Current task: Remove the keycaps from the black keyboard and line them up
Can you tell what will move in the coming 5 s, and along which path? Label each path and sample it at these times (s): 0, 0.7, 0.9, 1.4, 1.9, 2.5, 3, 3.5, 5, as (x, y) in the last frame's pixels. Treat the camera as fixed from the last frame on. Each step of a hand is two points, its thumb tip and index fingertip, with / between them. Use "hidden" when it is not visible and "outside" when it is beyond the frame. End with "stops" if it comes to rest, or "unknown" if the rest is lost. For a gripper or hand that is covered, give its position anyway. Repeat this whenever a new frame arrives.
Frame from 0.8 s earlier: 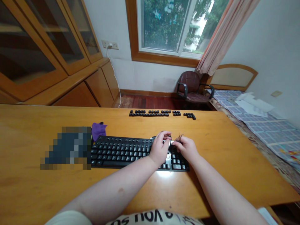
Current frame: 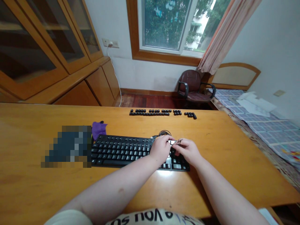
wire keycap puller: (179, 142) (177, 143) (179, 147) (183, 142) (184, 141) (181, 148) (185, 144) hidden (179, 143)
black keycap: hidden hidden hidden hidden hidden hidden (175, 150) (177, 149) (173, 139)
left hand: (167, 144)/(174, 141) (167, 142)/(173, 140) (167, 142)/(175, 141) (178, 154)/(179, 150) (179, 161)/(178, 152) (179, 158)/(176, 151) (180, 160)/(179, 150) (181, 161)/(180, 148) (175, 140)/(175, 137)
right hand: (173, 146)/(174, 150) (173, 147)/(174, 149) (173, 151)/(174, 152) (178, 144)/(179, 150) (179, 141)/(179, 147) (174, 150)/(175, 154) (179, 144)/(178, 150) unknown

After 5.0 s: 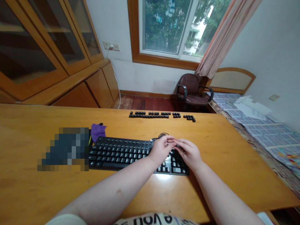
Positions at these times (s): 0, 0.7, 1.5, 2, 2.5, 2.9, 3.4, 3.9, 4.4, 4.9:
wire keycap puller: (178, 146) (188, 125) (188, 119) (190, 119) (185, 142) (176, 145) (173, 148) (183, 145) stops
black keycap: (173, 142) (184, 124) (185, 119) stops
left hand: (175, 143)/(175, 139) (172, 141)/(176, 143) (172, 141)/(175, 143) (170, 142)/(174, 143) (173, 150)/(173, 142) (172, 162)/(171, 147) (170, 160)/(171, 151) (170, 155)/(172, 150) (170, 153)/(170, 145) (168, 150)/(169, 145)
right hand: (177, 148)/(173, 142) (186, 124)/(184, 123) (187, 120)/(185, 120) (189, 120)/(187, 118) (179, 138)/(179, 143) (167, 144)/(170, 147) (167, 151)/(169, 154) (178, 143)/(175, 150) (182, 139)/(179, 144) (178, 140)/(176, 145)

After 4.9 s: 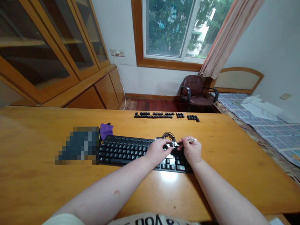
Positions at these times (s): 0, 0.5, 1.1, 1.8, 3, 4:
wire keycap puller: (187, 142) (185, 143) (176, 141) (185, 122) (186, 119) (186, 119)
black keycap: (172, 145) (172, 143) (169, 136) (183, 122) (184, 119) (184, 118)
left hand: (172, 148)/(173, 144) (172, 146)/(173, 145) (168, 137)/(167, 136) (169, 140)/(170, 139) (170, 142)/(172, 143) (169, 142)/(172, 144)
right hand: (182, 138)/(180, 143) (178, 141)/(176, 144) (173, 144)/(170, 138) (184, 122)/(184, 121) (186, 120)/(184, 119) (186, 119)/(185, 117)

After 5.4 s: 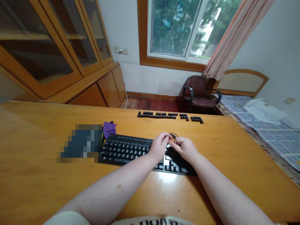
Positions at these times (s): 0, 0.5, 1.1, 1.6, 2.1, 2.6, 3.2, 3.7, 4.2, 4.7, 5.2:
wire keycap puller: (177, 142) (178, 148) (177, 145) (180, 149) (192, 140) (188, 141) (179, 141) (190, 133) (191, 132) (188, 121) (188, 120)
black keycap: hidden hidden hidden hidden (175, 145) (173, 142) (172, 137) (186, 130) (186, 130) (185, 121) (185, 120)
left hand: (168, 137)/(171, 138) (168, 138)/(172, 139) (169, 138)/(173, 139) (170, 145)/(178, 143) (176, 148)/(179, 142) (174, 144)/(177, 140) (172, 137)/(170, 135) (169, 137)/(171, 135) (169, 136)/(172, 136) stops
right hand: (170, 143)/(175, 149) (170, 151)/(173, 151) (169, 148)/(170, 152) (170, 150)/(172, 155) (188, 138)/(181, 143) (183, 139)/(177, 144) (176, 142)/(173, 138) (186, 131)/(187, 130) (188, 131)/(186, 131) (186, 121)/(185, 121) (186, 121)/(185, 120)

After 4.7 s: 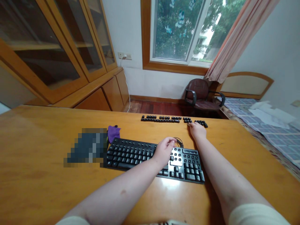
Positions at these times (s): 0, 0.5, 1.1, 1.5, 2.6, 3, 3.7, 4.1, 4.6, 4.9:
wire keycap puller: (191, 124) (192, 124) (203, 136) (181, 146) (177, 149) (177, 150) (192, 140) (189, 141) (191, 141) (191, 143)
left hand: (173, 141)/(176, 141) (174, 142)/(177, 143) (173, 141)/(176, 142) (170, 138)/(175, 140) (173, 139)/(180, 146) (174, 141)/(182, 147) (178, 148)/(180, 143) (179, 149)/(181, 143) (177, 144)/(179, 142) (175, 141)/(176, 140)
right hand: (190, 125)/(189, 125) (190, 125)/(189, 124) (214, 130)/(198, 134) (178, 143)/(178, 150) (173, 153)/(173, 156) (176, 152)/(175, 155) (193, 138)/(189, 140) (189, 137)/(185, 142) (189, 140)/(184, 144) (187, 142)/(182, 143)

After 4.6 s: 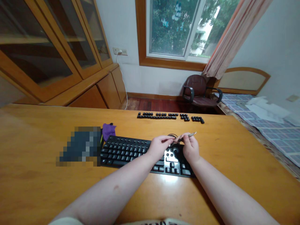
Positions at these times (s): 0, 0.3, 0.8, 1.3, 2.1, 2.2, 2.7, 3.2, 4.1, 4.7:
black keyboard: (147, 155) (147, 155) (147, 155) (147, 155) (147, 155) (147, 155) (147, 155) (148, 156) (164, 153) (164, 153)
wire keycap puller: (187, 137) (186, 139) (177, 141) (185, 130) (186, 122) (186, 122) (186, 124) (183, 147) (195, 139) (187, 139)
black keycap: (172, 140) (170, 138) (170, 135) (181, 129) (182, 120) stops
left hand: (173, 140)/(175, 139) (171, 137)/(172, 136) (170, 135)/(168, 134) (167, 133)/(169, 135) (167, 134)/(169, 136) (167, 134)/(170, 136) (167, 135)/(170, 136) (164, 133)/(168, 135) (179, 158)/(178, 143) (179, 157)/(178, 143)
right hand: (185, 136)/(180, 140) (183, 138)/(177, 139) (175, 140)/(172, 134) (182, 130)/(181, 129) (184, 121)/(183, 121) (184, 121)/(183, 121) (183, 124)/(181, 123) (181, 148)/(178, 145) (189, 137)/(189, 141) (182, 138)/(183, 141)

